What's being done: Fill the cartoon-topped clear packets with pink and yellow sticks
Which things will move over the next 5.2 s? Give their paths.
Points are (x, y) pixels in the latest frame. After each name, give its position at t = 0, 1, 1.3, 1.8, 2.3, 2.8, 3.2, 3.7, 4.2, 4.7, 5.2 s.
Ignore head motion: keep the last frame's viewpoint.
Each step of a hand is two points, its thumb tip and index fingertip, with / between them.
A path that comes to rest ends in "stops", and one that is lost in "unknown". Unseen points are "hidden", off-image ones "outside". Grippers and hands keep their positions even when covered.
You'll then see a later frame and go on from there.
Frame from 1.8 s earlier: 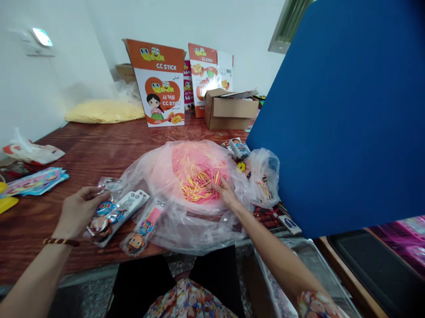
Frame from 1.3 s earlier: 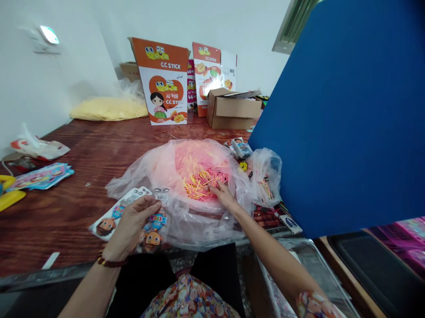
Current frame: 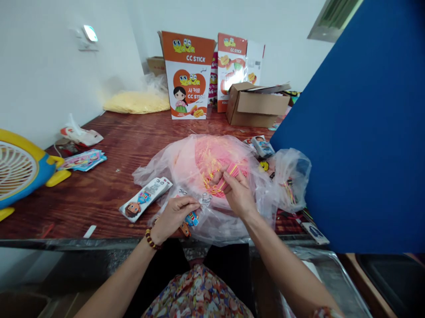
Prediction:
clear cartoon-printed packet: (191, 217) (195, 208) (191, 202) (184, 205) (186, 202) (183, 201) (179, 204) (163, 211) (168, 211) stops
bunch of pink and yellow sticks: (226, 179) (199, 192) (195, 193) (188, 192) (190, 189) (185, 191) (181, 193) (166, 199) (174, 203) stops
left hand: (199, 206)/(199, 213) (199, 195)/(200, 195) (190, 192)/(193, 192) (191, 199)/(192, 196) (193, 197)/(193, 193) (190, 200)/(189, 194) (186, 204)/(185, 198) (166, 206)/(164, 203) (163, 212)/(163, 202) (148, 190)/(143, 190) (149, 188)/(144, 185)
right hand: (224, 171)/(219, 173) (199, 194)/(193, 177) (206, 188)/(208, 192) (197, 182)/(203, 185) (191, 191)/(195, 194) (187, 190)/(194, 194) (189, 196)/(191, 198) (176, 186)/(177, 189) (187, 193)/(185, 195) (231, 184)/(229, 188) (229, 193)/(226, 192)

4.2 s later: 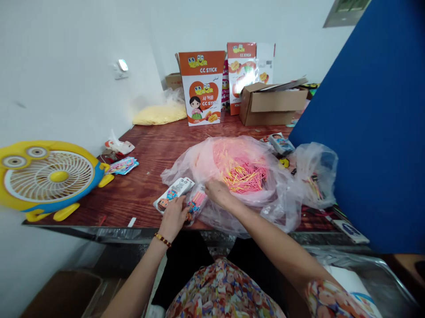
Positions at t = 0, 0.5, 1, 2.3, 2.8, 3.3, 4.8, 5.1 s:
clear cartoon-printed packet: (173, 194) (173, 194) (180, 190) (206, 190) (211, 191) (215, 194) (232, 200) (228, 202)
bunch of mostly pink sticks: hidden hidden hidden hidden hidden hidden (247, 175) (234, 180)
left hand: (189, 206)/(188, 198) (175, 188)/(170, 188) (175, 187)/(171, 184) (191, 189)/(185, 188) (198, 192)/(191, 191) (200, 194)/(195, 192) (229, 193)/(225, 197) (228, 196)/(225, 200)
right hand: (209, 190)/(207, 192) (251, 181)/(248, 185) (249, 190)/(246, 190) (251, 188)/(248, 190) (251, 182)/(253, 185) (248, 183)/(250, 184) (244, 175)/(243, 178) (232, 187)/(234, 190)

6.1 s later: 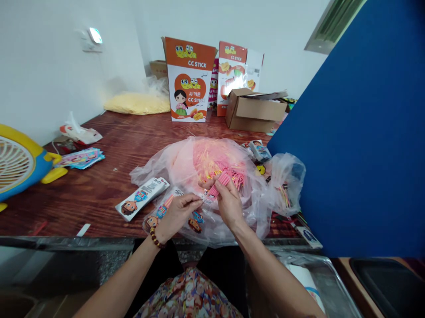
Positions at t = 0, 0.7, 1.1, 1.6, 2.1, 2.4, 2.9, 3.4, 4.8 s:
clear cartoon-printed packet: (198, 215) (198, 205) (190, 201) (186, 205) (188, 205) (190, 203) (188, 206) (185, 204) (182, 210)
bunch of mostly pink sticks: (219, 184) (203, 194) (194, 194) (190, 193) (191, 191) (193, 191) (191, 194) (187, 191) (188, 199)
left hand: (203, 202)/(203, 208) (200, 191)/(202, 190) (190, 187)/(193, 186) (195, 200)/(193, 199) (194, 199)/(193, 199) (193, 198)/(190, 198) (192, 200)/(190, 198) (189, 202)/(189, 201) (187, 211)/(186, 211)
right hand: (216, 181)/(210, 183) (215, 187)/(212, 184) (207, 187)/(206, 191) (200, 191)/(202, 189) (191, 194)/(196, 195) (193, 192)/(198, 196) (193, 194)/(200, 197) (195, 179)/(195, 184) (201, 188)/(202, 194)

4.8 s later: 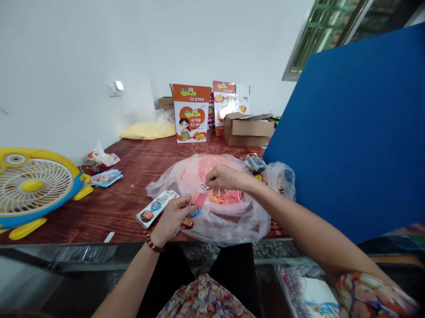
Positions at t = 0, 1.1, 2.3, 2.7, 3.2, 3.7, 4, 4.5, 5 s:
clear cartoon-printed packet: (194, 209) (202, 213) (186, 205) (178, 213) stops
bunch of mostly pink sticks: (199, 200) (207, 206) (191, 196) (184, 207) (187, 203) stops
left hand: (199, 206)/(198, 209) (205, 210)/(206, 210) (187, 202)/(186, 204) (180, 211)/(178, 206) (162, 200)/(155, 200) (163, 196)/(157, 197) (159, 195)/(155, 196) (157, 193)/(154, 193) (158, 190)/(156, 189)
right hand: (208, 188)/(209, 192) (220, 200)/(219, 201) (204, 192)/(211, 197) (219, 195)/(223, 200) (237, 196)/(236, 199) (229, 203)/(226, 204) (228, 202)/(225, 205) (231, 199)/(228, 201) (229, 191)/(230, 192)

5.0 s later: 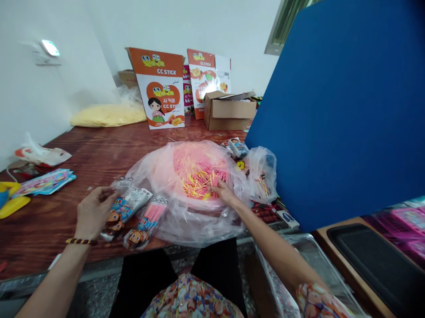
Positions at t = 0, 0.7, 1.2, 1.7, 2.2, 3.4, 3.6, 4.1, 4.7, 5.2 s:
clear cartoon-printed packet: (120, 206) (165, 223) (170, 229) (171, 229) (171, 230) (175, 243) (175, 240) (172, 236) (176, 234) (178, 229)
bunch of pink and yellow sticks: hidden hidden hidden hidden hidden (205, 188) (203, 181) (201, 176) (193, 188) (188, 189)
left hand: (119, 194)/(116, 193) (165, 211)/(163, 208) (172, 215)/(170, 213) (173, 214)/(171, 212) (176, 213)/(173, 213) (184, 224)/(183, 232) (183, 222)/(183, 230) (177, 216)/(178, 223) (181, 214)/(184, 220) (181, 208)/(184, 214)
right hand: (209, 184)/(210, 184) (207, 188)/(211, 194) (208, 189)/(209, 190) (206, 188)/(208, 191) (203, 190)/(206, 193) (201, 192)/(203, 195) (201, 184)/(202, 186) (198, 175)/(198, 179) (192, 181)/(187, 187) (183, 185)/(176, 190)

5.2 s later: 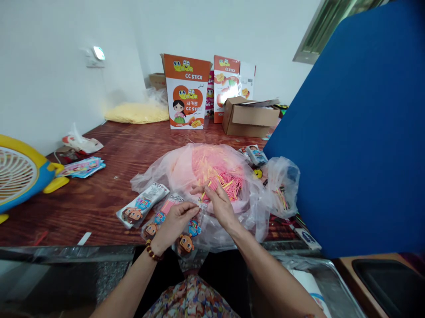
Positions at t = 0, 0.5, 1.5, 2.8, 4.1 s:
clear cartoon-printed packet: (193, 228) (197, 216) (199, 207) (145, 203) (165, 215)
bunch of pink and yellow sticks: (209, 191) (202, 204) (201, 194) (151, 193) (171, 207)
left hand: (199, 208)/(200, 215) (203, 199)/(204, 201) (199, 199)/(201, 193) (147, 196)/(146, 189) (166, 206)/(166, 200)
right hand: (206, 186)/(198, 190) (205, 194)/(197, 185) (208, 184)/(211, 187) (228, 189)/(228, 191) (201, 196)/(200, 196)

